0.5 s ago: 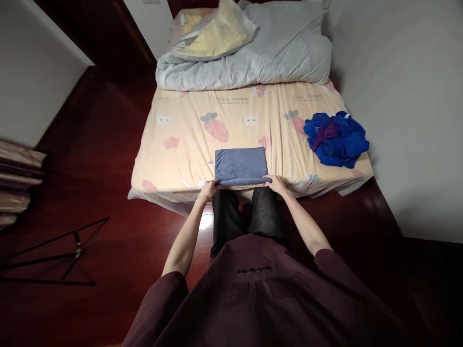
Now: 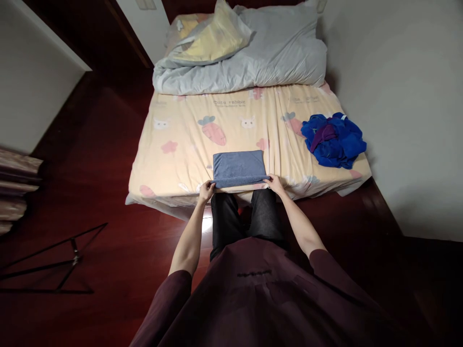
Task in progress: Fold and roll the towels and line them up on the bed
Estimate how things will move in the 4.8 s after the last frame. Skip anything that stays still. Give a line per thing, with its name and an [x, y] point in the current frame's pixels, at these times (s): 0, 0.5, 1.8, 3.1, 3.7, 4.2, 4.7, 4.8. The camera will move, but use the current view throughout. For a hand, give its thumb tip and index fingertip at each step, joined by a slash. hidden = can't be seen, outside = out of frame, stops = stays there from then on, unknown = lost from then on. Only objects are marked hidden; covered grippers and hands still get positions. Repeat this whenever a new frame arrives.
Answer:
left hand: [215, 184]/[215, 185] [214, 182]/[215, 186] [221, 183]/[222, 177] [221, 185]/[227, 179] [215, 184]/[216, 178] [214, 181]/[214, 181] stops

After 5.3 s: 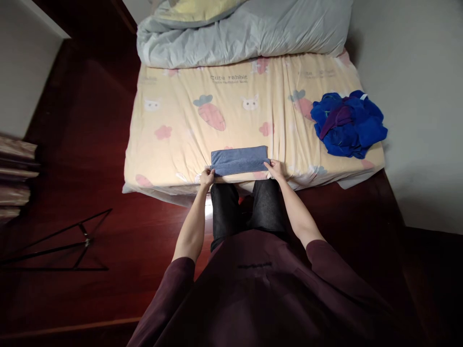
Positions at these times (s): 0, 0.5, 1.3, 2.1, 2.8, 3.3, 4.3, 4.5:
left hand: [214, 170]/[214, 171] [211, 170]/[210, 167] [227, 171]/[234, 162] [217, 179]/[222, 169] [214, 166]/[214, 166] [214, 165]/[213, 165] [233, 177]/[233, 175] [227, 166]/[230, 167]
right hand: [263, 162]/[269, 166] [265, 164]/[267, 160] [256, 171]/[250, 161] [264, 173]/[259, 166] [263, 163]/[265, 162] [262, 162]/[265, 161] [247, 168]/[246, 158] [247, 168]/[247, 159]

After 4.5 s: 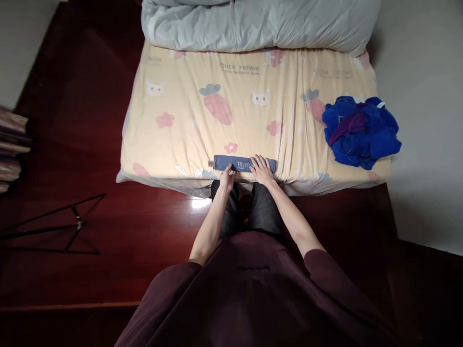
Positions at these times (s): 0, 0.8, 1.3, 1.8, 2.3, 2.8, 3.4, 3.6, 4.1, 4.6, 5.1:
grey-blue towel: [244, 165] [217, 134] [139, 121] [144, 131] [143, 131] [146, 130] [152, 128] [140, 129] [148, 124] [146, 129] [146, 129]
bright blue towel: hidden hidden hidden hidden hidden hidden hidden hidden hidden [370, 150] outside
left hand: [230, 164]/[233, 165] [207, 132]/[204, 126] [114, 117]/[109, 108] [121, 130]/[118, 120] [121, 129]/[114, 116] [131, 142]/[94, 115] [161, 150]/[147, 136] [169, 150]/[161, 138] [156, 155]/[154, 131] [209, 202]/[211, 192] [227, 206]/[229, 199]
right hand: [251, 168]/[251, 158] [219, 158]/[225, 146] [119, 140]/[130, 124] [121, 143]/[128, 128] [118, 142]/[126, 126] [134, 149]/[143, 122] [213, 189]/[214, 180] [238, 191]/[239, 185] [322, 170]/[323, 167] [373, 157]/[378, 151] outside

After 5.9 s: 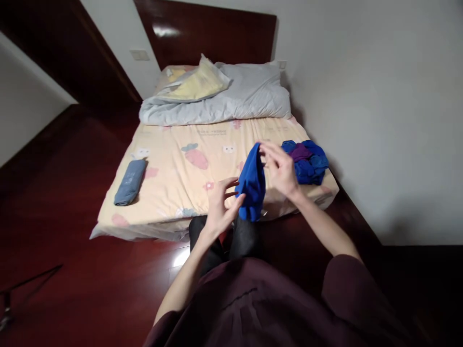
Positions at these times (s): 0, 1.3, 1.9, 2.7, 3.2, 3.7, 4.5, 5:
bright blue towel: [251, 183] [176, 234] [207, 241] [213, 233] [203, 217] [213, 216] [204, 170] [210, 184]
left hand: [242, 196]/[238, 183] [76, 270]/[89, 249] [128, 260]/[136, 261] [112, 243]/[123, 236] [60, 235]/[76, 230] unknown
right hand: [264, 155]/[253, 146] [264, 212]/[250, 210] [269, 233]/[279, 237] [286, 212]/[296, 211] unknown

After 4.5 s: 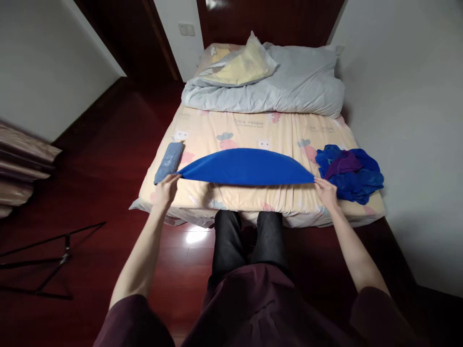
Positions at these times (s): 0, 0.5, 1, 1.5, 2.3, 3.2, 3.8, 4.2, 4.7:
bright blue towel: [245, 168] [244, 180] [245, 184] [249, 179] [249, 179] [249, 179] [249, 179] [249, 179] [254, 178]
left hand: [176, 180]/[182, 176] [186, 200]/[191, 198] [205, 189]/[205, 186] [227, 188]/[227, 179] [227, 187]/[227, 179] [204, 187]/[201, 179] [240, 179]/[242, 172] [205, 158]/[203, 156] [202, 155]/[204, 155]
right hand: [315, 184]/[311, 182] [305, 205]/[300, 204] [283, 193]/[281, 183] [236, 189]/[237, 180] [261, 184]/[265, 176] [247, 188]/[249, 181] stops

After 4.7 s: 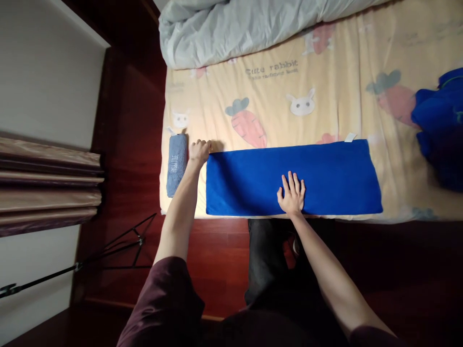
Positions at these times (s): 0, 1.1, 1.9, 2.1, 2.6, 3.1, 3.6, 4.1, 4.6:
bright blue towel: [293, 179] [275, 182] stops
left hand: [212, 147]/[214, 145] [234, 168]/[226, 156] [231, 167]/[221, 156] [232, 167]/[222, 156] [230, 168]/[221, 156] [231, 183]/[223, 173] [247, 264]/[250, 252] [279, 255]/[282, 243] [296, 242]/[295, 230]
right hand: [281, 190]/[282, 176] [280, 189]/[282, 175] [298, 165]/[295, 151] [339, 156]/[340, 141] [349, 186]/[352, 169] [356, 187]/[358, 171] [343, 257]/[335, 236] [318, 253]/[318, 235] [311, 216]/[304, 212]

